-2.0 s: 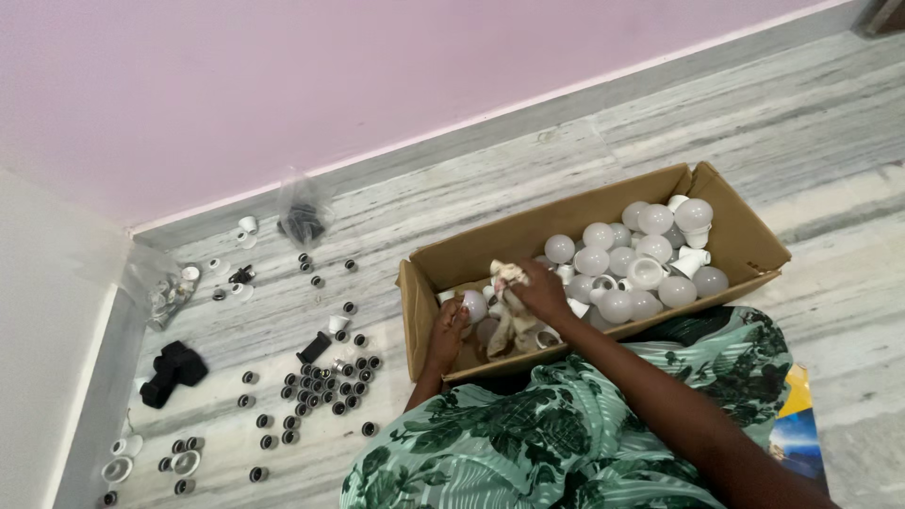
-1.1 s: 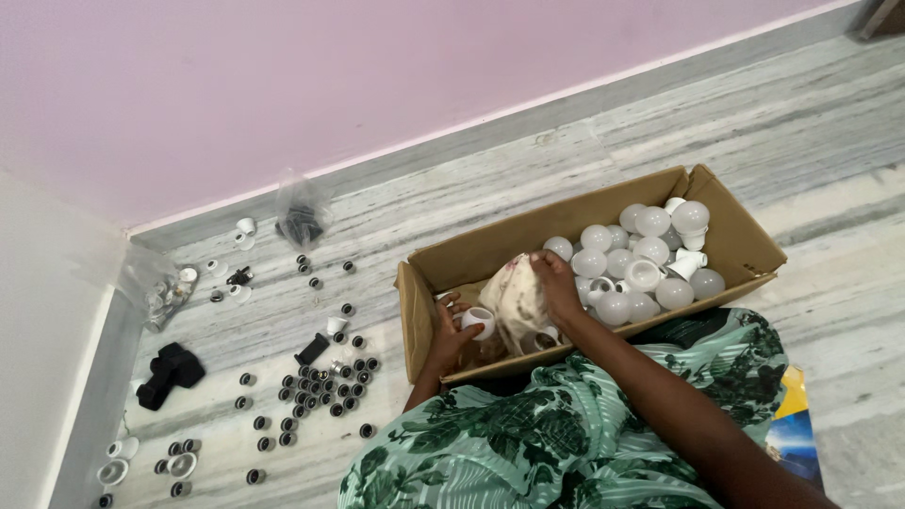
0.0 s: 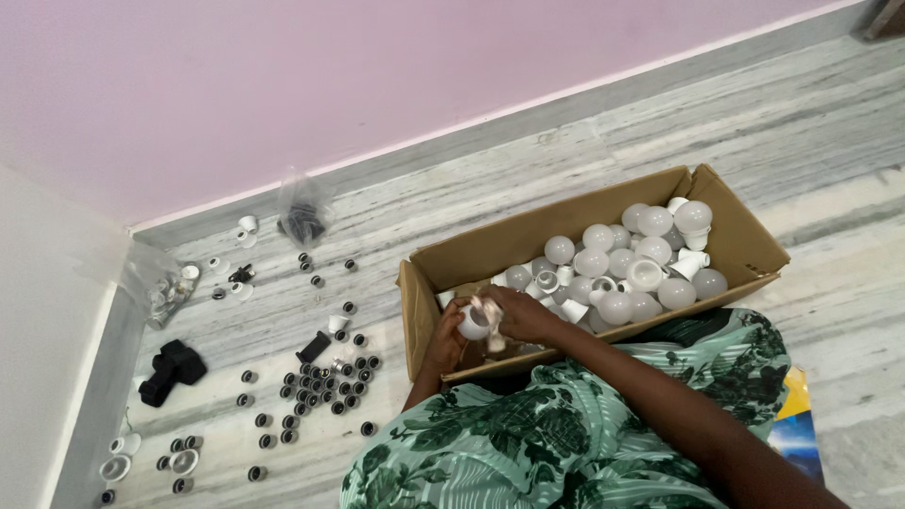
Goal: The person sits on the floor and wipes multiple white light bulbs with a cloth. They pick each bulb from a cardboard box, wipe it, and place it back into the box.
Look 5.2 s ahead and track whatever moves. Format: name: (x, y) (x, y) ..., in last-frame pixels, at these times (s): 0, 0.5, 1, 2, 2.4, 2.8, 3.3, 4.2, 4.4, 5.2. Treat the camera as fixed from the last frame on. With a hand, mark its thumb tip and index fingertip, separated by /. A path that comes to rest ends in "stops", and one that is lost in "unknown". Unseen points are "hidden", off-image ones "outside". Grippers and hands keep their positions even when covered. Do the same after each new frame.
cream floral cloth: (493, 325) (495, 319) (491, 328) (497, 339) (499, 339) (501, 342) (492, 337) (517, 316) (534, 299) (552, 330)
frosted white bulb globe: (474, 322) (473, 328) (475, 335) (483, 323) (482, 315) (481, 315) (476, 322) (491, 280) (515, 283) (515, 283)
left hand: (463, 312)/(470, 301) (464, 313)/(471, 309) (464, 317)/(473, 314) (476, 321)/(483, 308) (477, 324)/(474, 300) (477, 326)/(473, 299) (471, 322)/(479, 303) (436, 309)/(425, 291) (451, 310)/(431, 291) (501, 374)/(502, 352)
right hand: (498, 326)/(481, 292) (496, 319)/(490, 299) (500, 352)/(474, 329) (494, 336)/(487, 325) (496, 329)/(490, 322) (498, 336)/(491, 319) (498, 352)/(476, 327) (536, 279)/(532, 268) (556, 267)/(549, 260) (586, 318)/(579, 312)

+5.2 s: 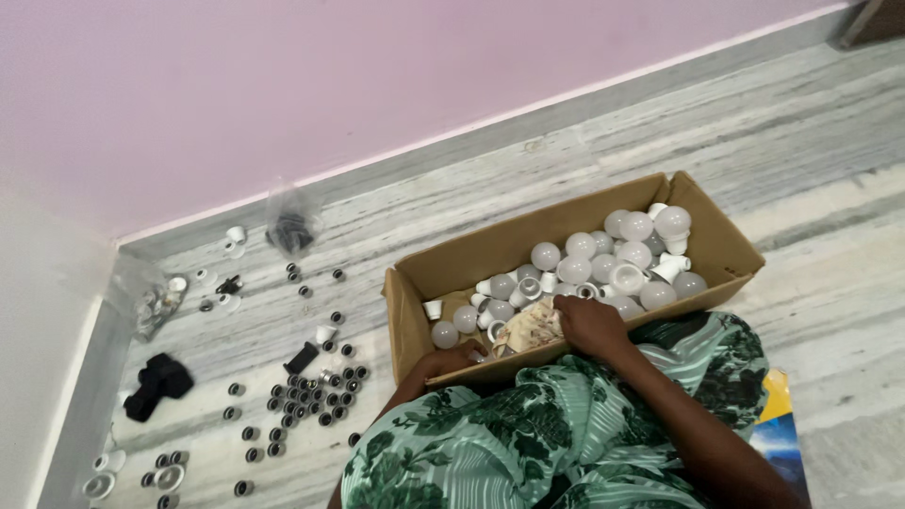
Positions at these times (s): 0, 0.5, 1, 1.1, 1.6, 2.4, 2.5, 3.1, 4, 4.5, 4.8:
cream floral cloth: (532, 327) (535, 319) (533, 320) (529, 325) (518, 321) (485, 271) (468, 281) (484, 285) (509, 323) (519, 322) (517, 301)
frosted white bulb globe: hidden hidden hidden hidden hidden hidden hidden (459, 292) (491, 300) (507, 304) (488, 287)
left hand: (485, 372)/(487, 350) (488, 373)/(489, 355) (474, 364)/(479, 351) (486, 357)/(489, 344) (484, 331)/(475, 324) (442, 251)/(460, 250) (452, 261)/(468, 262) (478, 290)/(465, 275) (488, 347)/(502, 331) (497, 344)/(508, 322) (499, 332)/(504, 312)
right hand: (565, 313)/(557, 308) (563, 313)/(559, 310) (562, 315)/(557, 311) (560, 318)/(556, 314) (556, 317)/(550, 300) (502, 262)/(492, 241) (474, 300)/(469, 273) (496, 299)/(491, 274) (512, 282)/(491, 274) (508, 280)/(490, 274) (526, 269)/(518, 259)

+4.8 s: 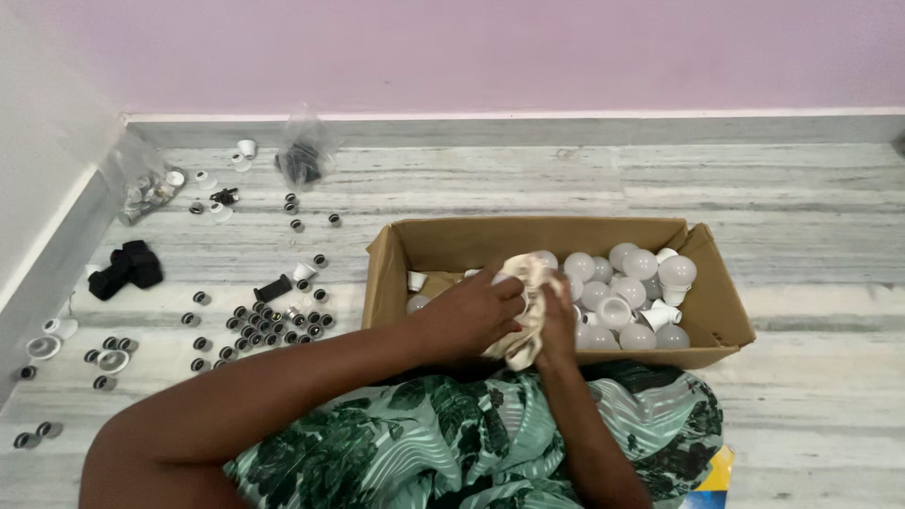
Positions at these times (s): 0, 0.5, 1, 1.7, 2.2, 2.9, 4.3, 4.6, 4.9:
cream floral cloth: (526, 308) (517, 335) (537, 359) (543, 362) (573, 282) (610, 290) (534, 203) (533, 234) (529, 216)
frosted white bulb globe: (506, 284) (516, 287) (529, 291) (520, 287) (427, 298) (442, 259) stops
frosted white bulb globe: hidden hidden hidden hidden hidden hidden hidden (562, 247) (537, 226)
left hand: (503, 330)/(514, 313) (494, 324)/(528, 264) (515, 334)/(550, 300) (526, 328)/(538, 272) (446, 266)/(416, 246) (484, 285)/(485, 282) (530, 237)/(538, 216) (553, 277)/(570, 248) (543, 258)/(553, 217)
right hand: (546, 281)/(542, 269) (520, 317)/(509, 293) (539, 331)/(517, 308) (527, 337)/(520, 301) (597, 286)/(596, 262) (638, 277)/(650, 256) (540, 235)/(536, 211) (577, 234)/(552, 230) (560, 232)/(542, 225)

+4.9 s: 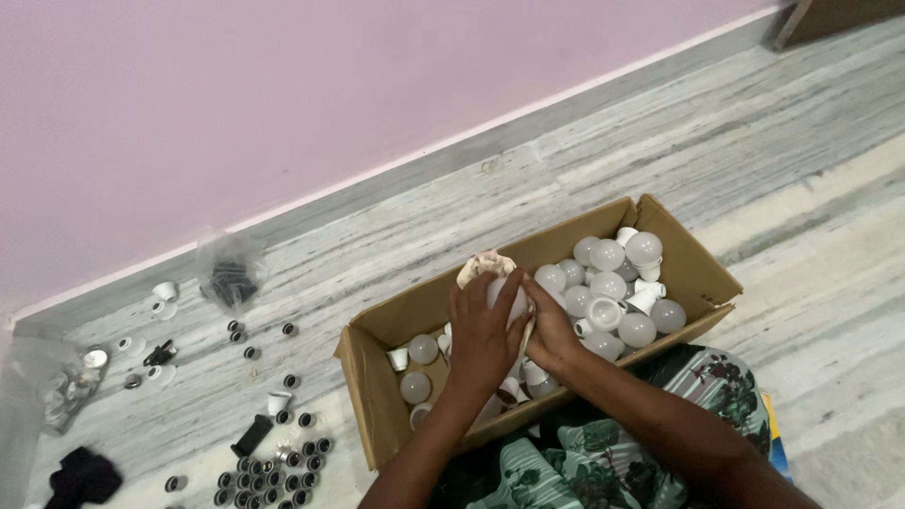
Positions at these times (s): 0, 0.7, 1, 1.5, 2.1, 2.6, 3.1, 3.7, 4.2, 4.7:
cream floral cloth: (488, 271) (462, 299) (497, 355) (523, 320) (660, 229) (635, 236) (490, 285) (528, 331) (550, 334) (526, 331)
frosted white bulb globe: (506, 297) (490, 334) (483, 351) (515, 307) (424, 356) (407, 351) stops
white plastic bulb housing: hidden hidden hidden (459, 338) (459, 338) (459, 338) (472, 302) (501, 311) (531, 320) (494, 334)
left hand: (525, 317)/(516, 277) (482, 333)/(486, 324) (486, 361)/(487, 336) (518, 345)/(532, 317) (429, 342)/(415, 339) (461, 370)/(457, 367) (463, 305)/(452, 281) (517, 336)/(513, 281) (519, 334)/(506, 277) (491, 312)/(453, 261)
right hand: (525, 275)/(503, 273) (479, 309)/(468, 288) (495, 294)/(477, 297) (518, 281)/(501, 287) (706, 194)/(683, 188) (684, 196)/(656, 181) (513, 299)/(503, 274) (512, 291)/(496, 291) (522, 291)/(507, 301) (512, 302)/(508, 298)

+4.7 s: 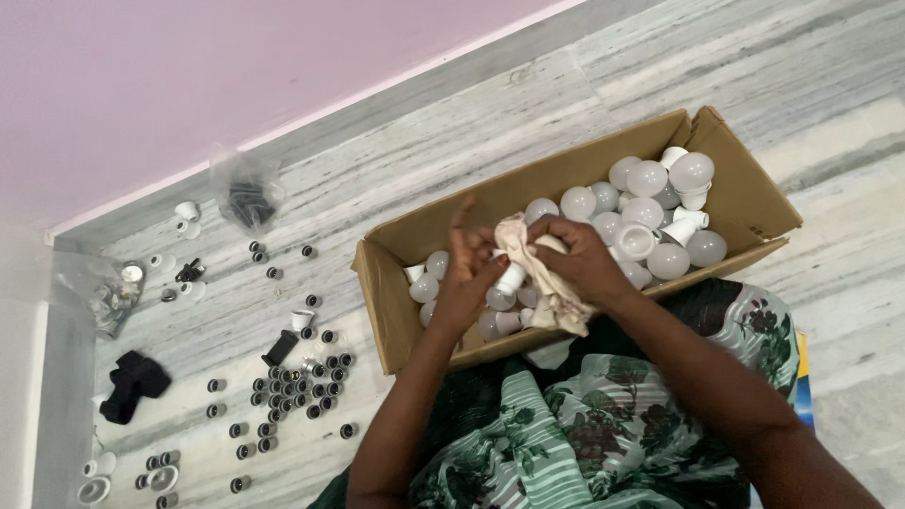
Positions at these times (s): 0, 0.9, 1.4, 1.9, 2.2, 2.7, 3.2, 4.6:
cream floral cloth: (544, 279) (521, 272) (545, 253) (544, 253) (542, 257) (506, 250) (544, 292) (547, 279)
white plastic bulb housing: (511, 279) (499, 285) (462, 282) (420, 279) stops
white plastic bulb housing: hidden hidden (479, 294) (479, 294) (484, 292) (484, 266) (534, 275) (503, 262)
left hand: (507, 258)/(471, 199) (495, 249)/(496, 260) (420, 255)/(402, 249) (467, 315)/(478, 284) (476, 313)/(488, 297) (475, 248)/(486, 260) (518, 273)/(529, 266) (520, 274)/(505, 237)
right hand: (533, 247)/(529, 241) (518, 304)/(511, 297) (559, 246)/(544, 235) (564, 244)/(548, 232) (560, 247)/(546, 235) (532, 271)/(513, 242) (529, 289)/(508, 252) (542, 255)/(526, 253)

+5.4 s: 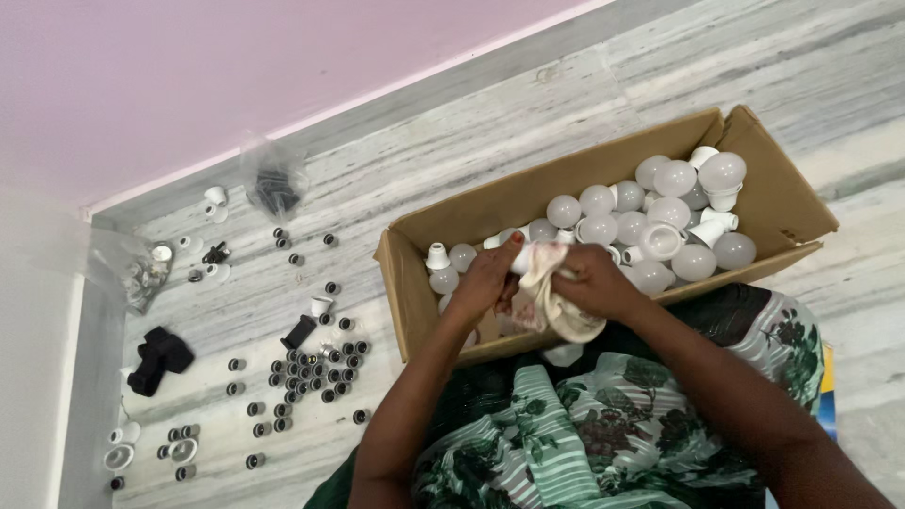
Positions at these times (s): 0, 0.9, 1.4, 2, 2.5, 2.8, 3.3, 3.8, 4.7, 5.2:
cream floral cloth: (556, 294) (581, 256) (589, 246) (595, 250) (554, 254) (564, 289) (581, 230) (588, 290) (547, 300) (549, 316)
white plastic bulb housing: (525, 259) (477, 280) (448, 294) (448, 294) (448, 294) (448, 294) (448, 294) (448, 294) hidden hidden
frosted white bulb globe: (520, 292) (520, 292) (520, 292) (502, 297) (519, 249) hidden hidden hidden (511, 293) (524, 308)
left hand: (513, 246)/(513, 278) (422, 262)/(422, 259) (496, 301)/(509, 278) (499, 344)/(519, 305) (510, 253)/(510, 230) (545, 291)/(542, 231) (547, 274)/(518, 214) (564, 288)/(574, 233) (468, 241)/(490, 207) (475, 260)/(498, 224)
right hand: (553, 282)/(541, 271) (580, 231)/(571, 214) (591, 223)/(582, 210) (598, 217)/(598, 188) (566, 256)/(558, 238) (566, 262)/(552, 244) (553, 281)/(545, 258) (582, 272)/(551, 231) (550, 280)/(524, 263) (546, 317)/(526, 290)

